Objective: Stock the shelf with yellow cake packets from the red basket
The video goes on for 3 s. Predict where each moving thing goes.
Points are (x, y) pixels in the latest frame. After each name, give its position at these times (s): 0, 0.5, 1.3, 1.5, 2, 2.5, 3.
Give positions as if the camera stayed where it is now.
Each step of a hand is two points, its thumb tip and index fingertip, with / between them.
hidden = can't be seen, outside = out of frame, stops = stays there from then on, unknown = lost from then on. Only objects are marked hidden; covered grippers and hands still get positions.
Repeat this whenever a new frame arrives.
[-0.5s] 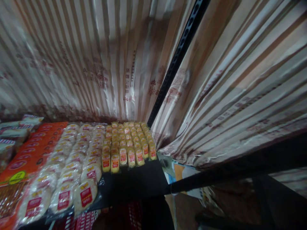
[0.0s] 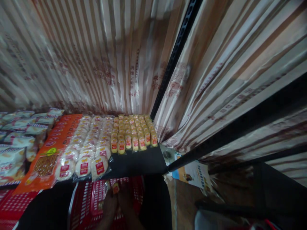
yellow cake packet with red label: hidden (122, 189) (123, 190) (125, 190) (133, 185) (131, 178) (129, 178)
left hand: (114, 192)/(117, 190) (118, 196)/(121, 189) (116, 194)/(118, 184) (117, 193)/(120, 186) (124, 189)/(127, 183) (127, 186)/(127, 180) (125, 186)/(129, 187)

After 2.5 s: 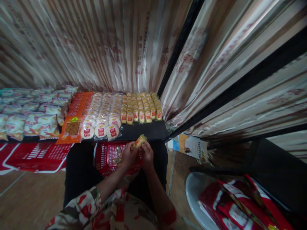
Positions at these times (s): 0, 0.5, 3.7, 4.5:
yellow cake packet with red label: (139, 142) (137, 141) (142, 134) (147, 131)
left hand: (136, 146)/(136, 143) (134, 146)/(137, 148) (142, 141)/(139, 141) (147, 139)/(146, 135)

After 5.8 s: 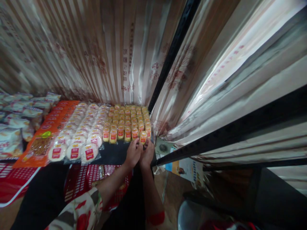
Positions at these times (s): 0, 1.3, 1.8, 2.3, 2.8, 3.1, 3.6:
left hand: (140, 144)/(140, 138) (141, 144)/(141, 138) (141, 146)/(141, 139) (139, 145)/(140, 138) (139, 146)/(140, 139) (140, 149)/(142, 144) (136, 160)/(141, 158)
right hand: (143, 144)/(147, 138) (143, 145)/(143, 139) (145, 145)/(146, 138) (147, 142)/(151, 133) (147, 142)/(151, 133) (149, 146)/(152, 137) (145, 155)/(144, 148)

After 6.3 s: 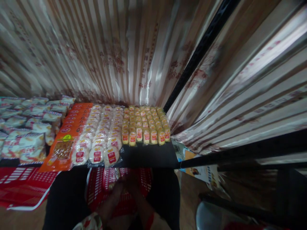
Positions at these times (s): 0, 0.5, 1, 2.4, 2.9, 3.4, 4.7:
yellow cake packet with red label: hidden hidden (129, 183) (136, 178) (137, 179) (139, 176) (142, 166)

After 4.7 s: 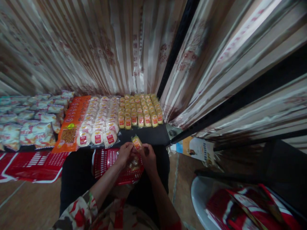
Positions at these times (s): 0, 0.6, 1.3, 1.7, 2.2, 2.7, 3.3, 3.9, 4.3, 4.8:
yellow cake packet with red label: (137, 144) (134, 143) (136, 143) (138, 138) (144, 136) (143, 134) (136, 126) (136, 124) stops
left hand: (136, 143)/(135, 147) (136, 145)/(134, 144) (137, 145)/(135, 142) (137, 141)/(136, 139) (144, 141)/(142, 136) (143, 139)/(142, 133) (136, 132)/(134, 126) stops
right hand: (141, 148)/(142, 147) (138, 151)/(137, 150) (141, 150)/(139, 150) (142, 146)/(142, 144) (148, 143)/(148, 140) (147, 140)/(146, 137) (139, 134)/(139, 128) stops

